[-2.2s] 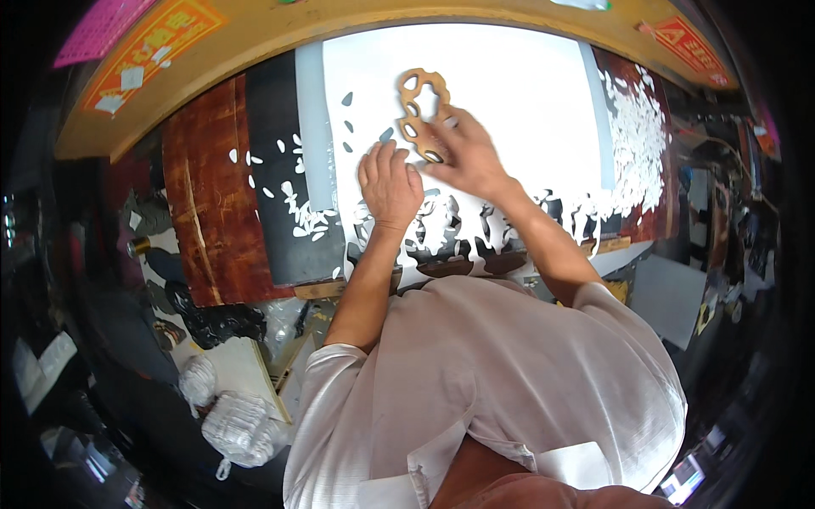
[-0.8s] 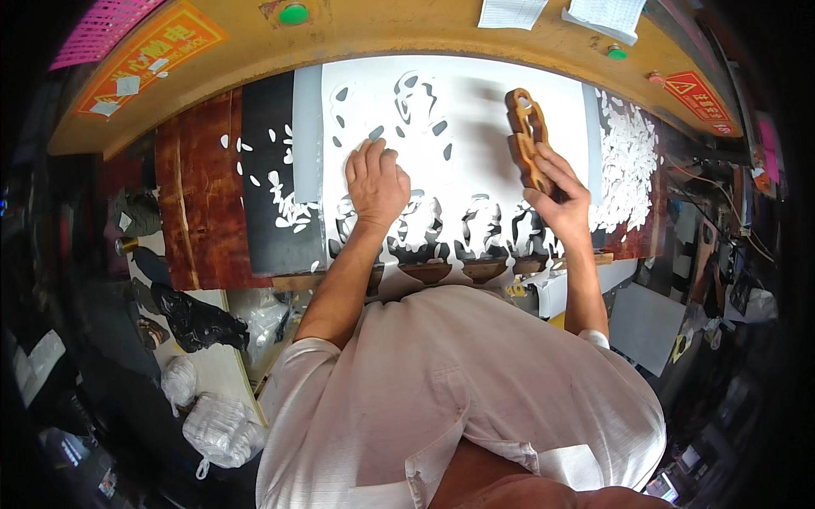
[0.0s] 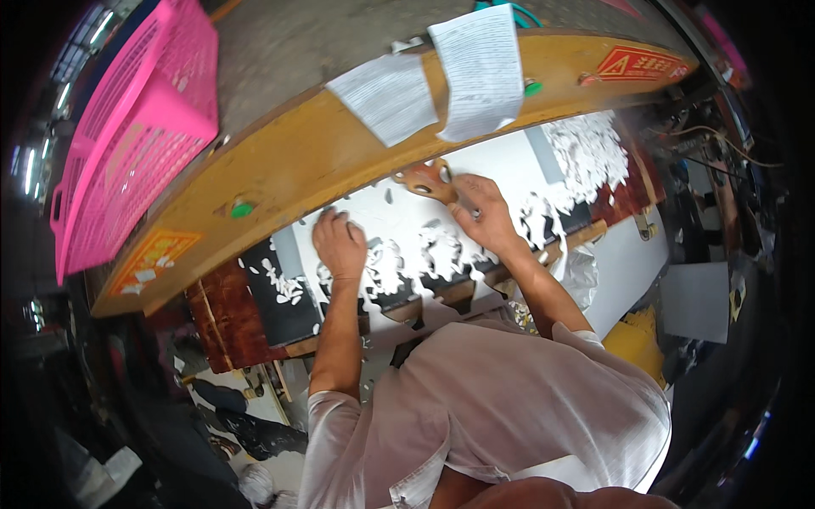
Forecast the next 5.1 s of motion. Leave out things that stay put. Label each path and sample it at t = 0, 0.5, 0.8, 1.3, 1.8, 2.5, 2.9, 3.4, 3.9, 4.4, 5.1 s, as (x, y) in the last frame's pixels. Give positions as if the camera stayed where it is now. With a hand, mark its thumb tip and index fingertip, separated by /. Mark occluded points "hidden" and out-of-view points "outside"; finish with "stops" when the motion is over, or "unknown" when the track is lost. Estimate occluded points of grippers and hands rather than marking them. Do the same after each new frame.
brown wooden cutting die: (428, 179) (434, 172) (437, 168) (443, 160) (454, 211) (557, 163) (532, 201) (510, 213) hidden hidden (494, 191)
large white sheet with cutouts: (420, 210) (423, 196) (420, 197) (427, 201) (448, 256) (448, 256) (448, 256) (457, 256) (467, 314) (470, 301) (441, 259)
red sliding press board with cutting mats: (420, 219) (409, 200) (402, 207) (426, 224) (433, 274) (433, 274) (433, 274) (451, 269) (471, 317) (474, 308) (447, 268)
left hand: (352, 229)/(346, 217) (399, 214)/(390, 204) (397, 207)/(390, 198) (418, 250)/(411, 235) (450, 265)/(450, 255) (452, 270)/(452, 258) (452, 268)/(452, 256) (445, 261)/(445, 250) (496, 316)/(487, 314) (495, 318)/(486, 319) (500, 325)/(494, 326)
right hand: (456, 206)/(458, 178) (495, 168)/(499, 155) (473, 188)/(476, 182) (506, 218)/(505, 213) (467, 243)/(455, 211) (578, 199)/(574, 155) (538, 235)/(536, 205) (507, 238)/(508, 213) (578, 290)/(579, 274) (545, 296)/(546, 277) (493, 227)/(491, 208)

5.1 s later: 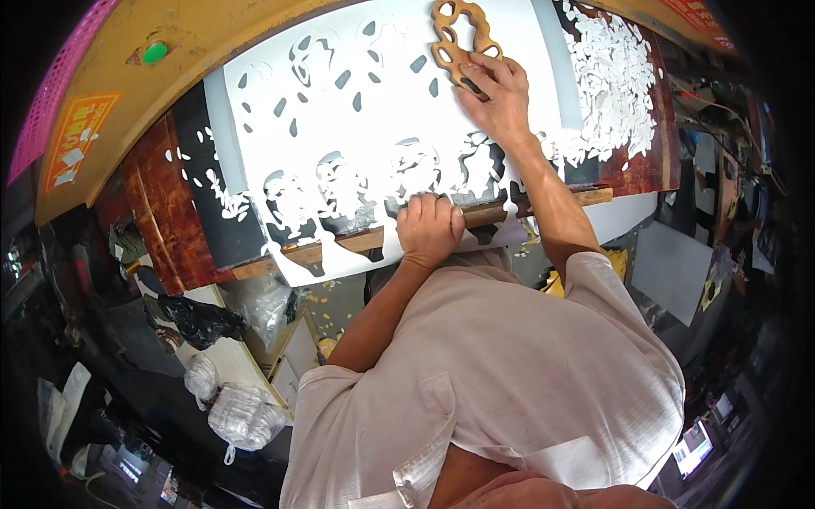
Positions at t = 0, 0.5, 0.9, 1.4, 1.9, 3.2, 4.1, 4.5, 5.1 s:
brown wooden cutting die: (466, 46) (466, 46) (489, 81) hidden hidden (611, 135) (498, 125) (526, 136) (609, 210)
large white sheet with cutouts: (388, 115) (389, 107) (393, 127) (408, 182) (417, 158) (388, 179) stops
red sliding press board with cutting mats: (395, 127) (399, 117) (418, 137) (429, 171) (425, 152) (402, 170) stops
left hand: (454, 210)/(445, 210) (451, 210)/(444, 208) (447, 198)/(438, 197) (440, 189)/(430, 188) (443, 194)/(433, 193) (430, 207)/(433, 196) (428, 211)/(430, 199) (426, 210)/(430, 200) (538, 190)/(529, 155)
right hand: (461, 91)/(462, 69) (461, 91)/(462, 68) (540, 130)/(570, 103) (520, 184)/(529, 165) (516, 190)/(517, 188) (603, 152)/(617, 111) (484, 161)/(489, 136) (511, 166)/(525, 144) (634, 227)/(616, 200)

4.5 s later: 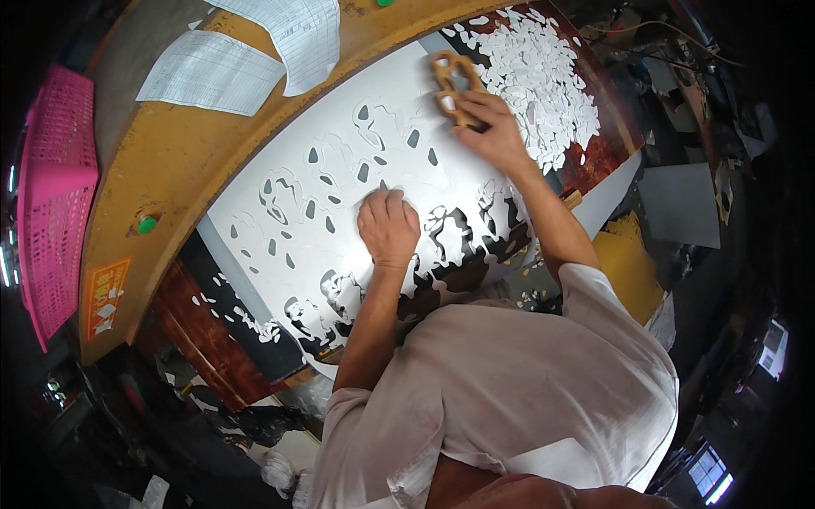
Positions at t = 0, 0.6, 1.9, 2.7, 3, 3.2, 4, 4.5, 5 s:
brown wooden cutting die: (460, 92) (578, 123) (435, 98) (442, 107) (442, 108) (443, 108) hidden hidden (476, 140)
large white sheet with cutouts: (357, 197) (357, 197) (357, 197) (357, 197) (357, 197) (360, 192) (382, 263) (396, 246) (383, 224)
red sliding press board with cutting mats: (376, 197) (376, 197) (376, 197) (376, 197) (376, 197) (392, 174) (394, 198) (415, 181) (397, 194)
left hand: (401, 203)/(399, 190) (502, 139)/(476, 111) (427, 216)/(421, 186) (413, 218)/(407, 187) (413, 218)/(407, 188) (416, 217)/(412, 188) (445, 255)/(438, 251) (437, 255)/(425, 250) (459, 258)/(454, 256)
right hand: (462, 126)/(465, 101) (612, 129)/(584, 116) (440, 139)/(433, 117) (457, 165)/(479, 132) (461, 168)/(480, 136) (469, 172)/(486, 139) (497, 230)/(518, 188) (496, 219)/(498, 210) (514, 194)/(515, 174)

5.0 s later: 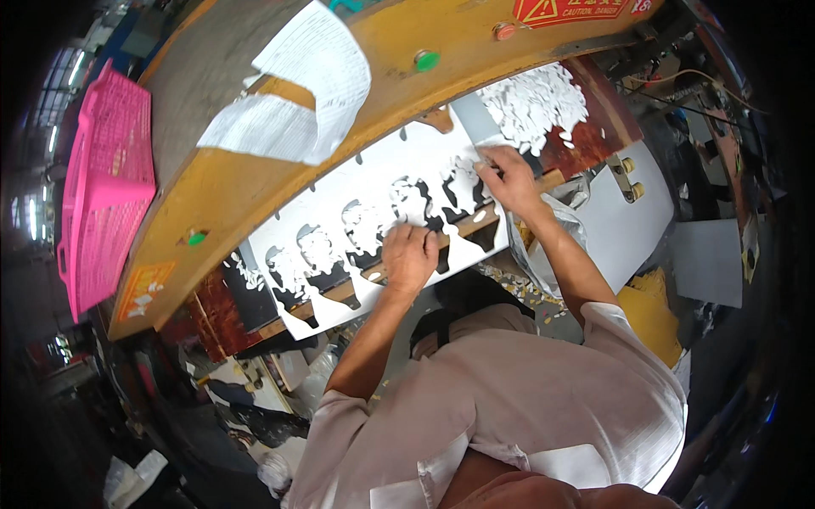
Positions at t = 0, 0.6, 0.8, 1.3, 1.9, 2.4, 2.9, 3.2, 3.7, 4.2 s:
brown wooden cutting die: (437, 118) (419, 64) outside (545, 108) (552, 96) (464, 72) (466, 82) stops
large white sheet with cutouts: (369, 204) (360, 167) (360, 167) (360, 167) (360, 167) (360, 167) (353, 181) stops
red sliding press board with cutting mats: (401, 197) (388, 184) stops
left hand: (431, 232)/(427, 230) (445, 173)/(443, 150) (445, 171)/(442, 148) (430, 173)/(430, 151) (422, 175)/(425, 153) (420, 178)/(423, 157) (398, 262)/(382, 247) (410, 272)/(394, 261) (308, 217)/(294, 206) (316, 215)/(304, 202)
right hand: (479, 166)/(480, 149) (433, 87)/(433, 68) (495, 14)/(494, 6) (574, 117)/(551, 109) (576, 96)/(558, 89) (462, 101)/(450, 83) (472, 155)/(474, 146) (487, 162)/(487, 147) (374, 180)/(359, 178) (370, 180)/(366, 176)

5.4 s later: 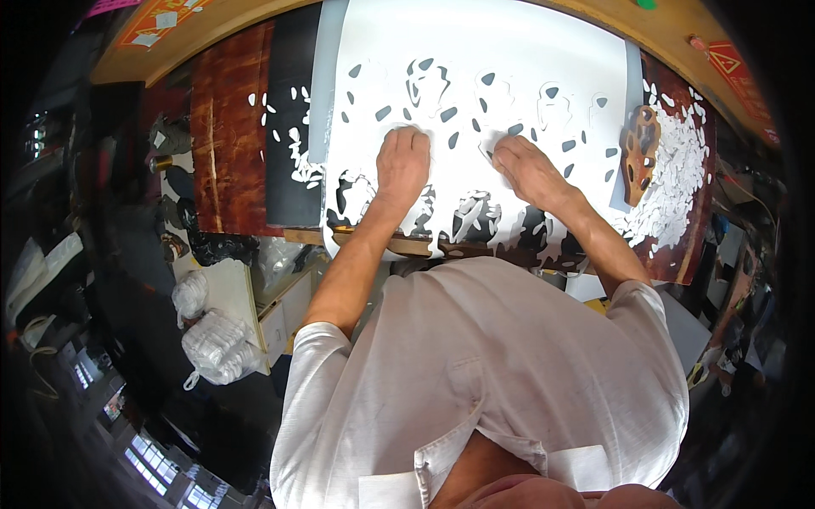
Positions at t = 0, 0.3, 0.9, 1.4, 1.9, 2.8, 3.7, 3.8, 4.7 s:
left hand: (423, 143)/(423, 137) (423, 152)/(425, 140) (437, 192)/(436, 179) (407, 166)/(382, 137) (382, 168)/(370, 145) (348, 147)/(349, 151) (348, 136)/(337, 128) (345, 135)/(332, 119) (535, 153)/(531, 127)
right hand: (503, 164)/(502, 162) (504, 173)/(504, 171) (507, 177)/(495, 167) (497, 174)/(495, 164) (510, 175)/(507, 163) (390, 165)/(383, 153) (420, 241)/(415, 235) (458, 216)/(452, 206) (543, 100)/(539, 96)

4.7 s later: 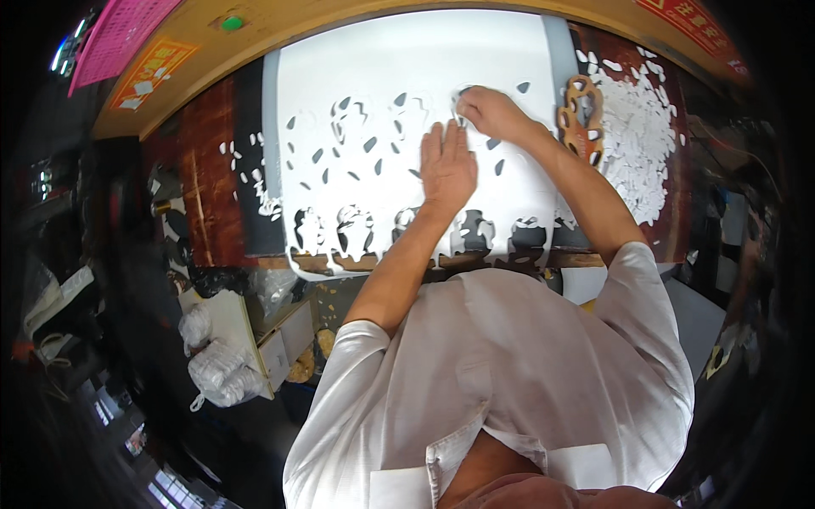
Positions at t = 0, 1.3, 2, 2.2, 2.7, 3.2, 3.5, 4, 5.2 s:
white perforated shoe upper piece: (530, 120) (530, 120) (530, 120) (530, 120) (529, 132) (573, 20) outside hidden hidden
white perforated shoe upper piece: (474, 132) (474, 132) (474, 132) (474, 132) (474, 132) (474, 132) (474, 132) (475, 140) (492, 135)
left hand: (470, 154)/(460, 130) (493, 132)/(503, 111) (516, 145)/(499, 113) (522, 165)/(513, 134) (520, 218)/(523, 202) (519, 218)/(523, 201) (522, 223)/(524, 210) (472, 195)/(485, 191) (471, 172)/(457, 162)
right hand: (471, 100)/(467, 98) (530, 168)/(525, 154) (532, 237)/(531, 235) (548, 206)/(541, 185) (548, 184)/(539, 169) outside outside (503, 173)/(493, 163) (504, 139)/(509, 129)

